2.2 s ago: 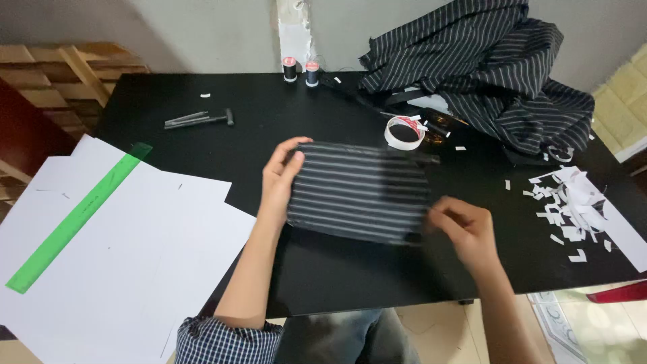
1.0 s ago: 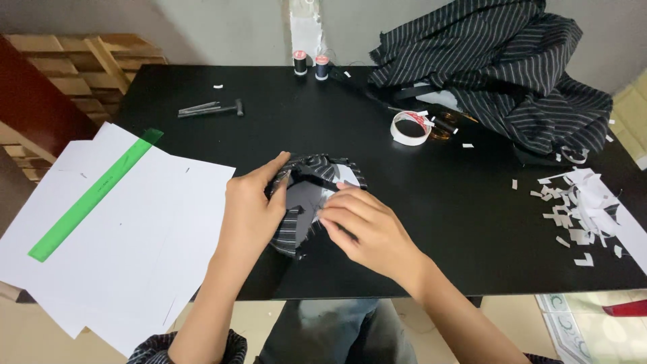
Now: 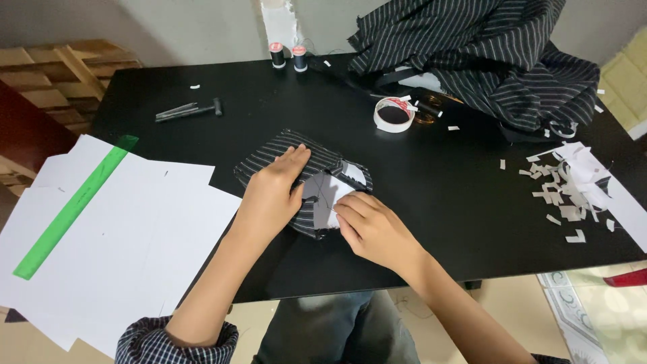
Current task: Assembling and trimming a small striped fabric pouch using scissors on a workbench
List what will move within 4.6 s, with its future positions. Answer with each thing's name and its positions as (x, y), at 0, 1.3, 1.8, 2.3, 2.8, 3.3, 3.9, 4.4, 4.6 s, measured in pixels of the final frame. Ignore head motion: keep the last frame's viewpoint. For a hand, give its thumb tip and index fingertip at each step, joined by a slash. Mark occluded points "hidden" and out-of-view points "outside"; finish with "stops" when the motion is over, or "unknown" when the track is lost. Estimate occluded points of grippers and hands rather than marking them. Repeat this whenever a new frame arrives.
scissors with black and amber handles: (422, 104) (422, 104) (424, 116) (506, 142) (325, 192) (327, 192) (329, 192) (474, 177) (460, 174)
black thread spool with white ends: (429, 108) (464, 113) (464, 117) stops
left hand: (300, 183)/(308, 152) (281, 159)/(293, 134) (278, 153)/(289, 129) (282, 153)/(290, 127) (286, 155)/(298, 131) (289, 150)/(300, 130) (295, 154)/(307, 133) (291, 153)/(297, 129) (289, 154)/(299, 133)
right hand: (336, 215)/(334, 214) (457, 121)/(469, 115) (426, 133)/(442, 129) (496, 160)/(525, 180) (319, 182)/(338, 173) (310, 165)/(327, 161) (325, 189)/(337, 170) (466, 193)/(493, 198) (453, 194)/(463, 204)

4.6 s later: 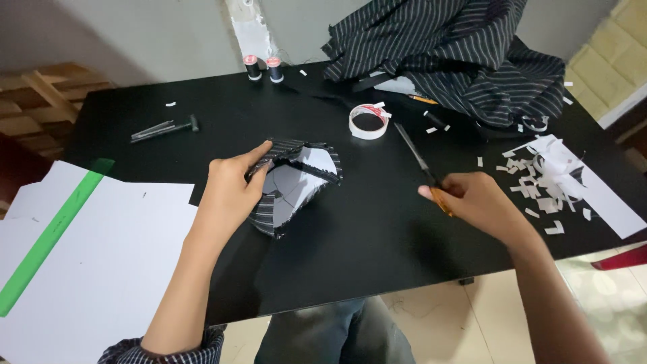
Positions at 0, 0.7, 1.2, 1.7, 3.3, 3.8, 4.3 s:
small striped fabric pouch: (289, 185) (289, 187) (302, 191) (288, 173) (274, 173) stops
scissors with black and amber handles: (430, 177) hidden hidden (342, 190) (446, 175) (439, 176) (439, 176)
left hand: (263, 167)/(272, 146) (274, 166)/(281, 144) (280, 169)/(290, 146) (261, 170)/(272, 143) unknown
right hand: (429, 195)/(440, 204) (294, 183)/(305, 182) (317, 179)/(323, 177) (352, 197)/(372, 207) (441, 192)/(465, 182) (393, 161)/(402, 145) (345, 152)/(333, 146)

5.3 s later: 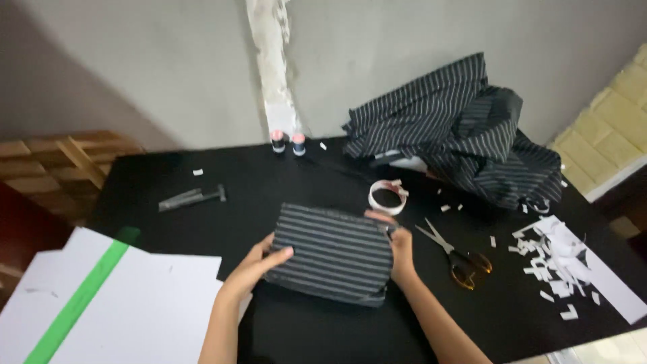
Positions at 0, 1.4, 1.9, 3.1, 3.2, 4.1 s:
small striped fabric pouch: (331, 254) (301, 223) (309, 225) (328, 269) (327, 267) (350, 265)
left hand: (296, 245)/(280, 234) (267, 209)/(258, 204) (305, 238)/(254, 203) (307, 290)/(300, 255) (310, 294)/(303, 260) (333, 268)/(306, 225)
right hand: (379, 230)/(370, 235) (338, 228)/(336, 203) (349, 231)/(340, 207) (328, 253)/(330, 249) (342, 297)/(334, 286) (349, 246)/(345, 239)

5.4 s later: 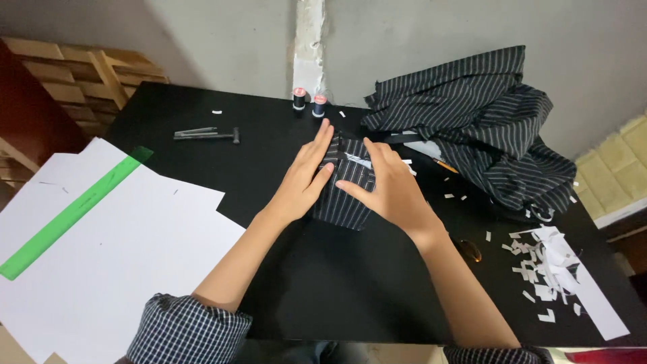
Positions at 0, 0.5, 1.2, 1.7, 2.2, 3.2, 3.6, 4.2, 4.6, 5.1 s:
small striped fabric pouch: (345, 187) (344, 187) (344, 194) (352, 195) (348, 198) (351, 198) (354, 196) (357, 197) (356, 196) (350, 198)
left hand: (330, 164)/(336, 130) (341, 161)/(331, 134) (343, 168)/(332, 165) (345, 168)/(338, 170) (346, 170)/(340, 162) (358, 204)/(361, 158) (356, 194)/(350, 152) (372, 196)/(373, 168) (364, 192)/(352, 130) (361, 187)/(332, 121)
right hand: (340, 185)/(362, 139) (358, 170)/(356, 147) (375, 155)/(362, 151) (386, 191)/(396, 147) (357, 192)/(371, 152) (352, 211)/(365, 157) (349, 203)/(367, 154) (384, 200)/(390, 156) (376, 193)/(371, 165) (363, 177)/(348, 148)

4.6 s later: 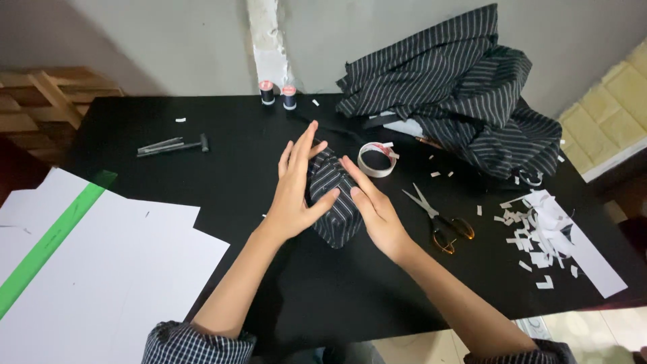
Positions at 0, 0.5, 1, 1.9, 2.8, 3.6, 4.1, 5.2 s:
small striped fabric pouch: (333, 197) (326, 201) (321, 199) (329, 191) (330, 203) (324, 209) (316, 216) (328, 228)
left hand: (340, 192)/(316, 128) (336, 188)/(292, 122) (319, 191)/(312, 146) (322, 172)/(323, 152) (320, 167)/(317, 163) (309, 207)/(293, 165) (299, 200)/(294, 204) (321, 213)/(331, 182)
right hand: (354, 191)/(345, 161) (338, 176)/(317, 147) (338, 171)/(313, 146) (356, 178)/(355, 139) (342, 165)/(342, 149) (345, 210)/(360, 150) (337, 231)/(340, 223) (333, 256)/(330, 250)

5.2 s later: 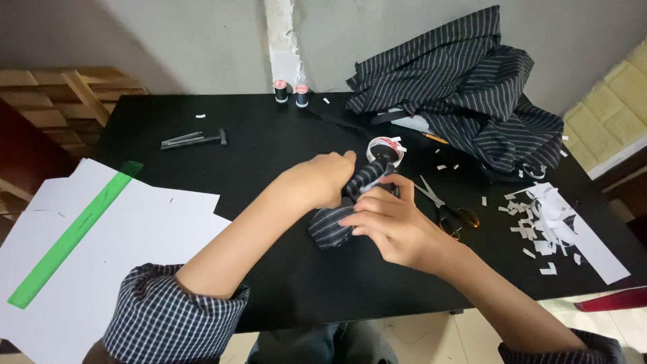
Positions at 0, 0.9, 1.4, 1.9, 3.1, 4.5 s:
small striped fabric pouch: (344, 207) (350, 207) (396, 228) (374, 216) (371, 233) (362, 233)
left hand: (336, 196)/(345, 168) (343, 184)/(363, 177) (367, 190)/(368, 171) (358, 190)/(339, 187) (352, 198)/(355, 174) (362, 189)/(362, 184)
right hand: (349, 227)/(346, 223) (363, 210)/(347, 211) (403, 207)/(386, 177) (370, 172)/(368, 163) (369, 202)/(361, 181) (365, 186)/(361, 185)

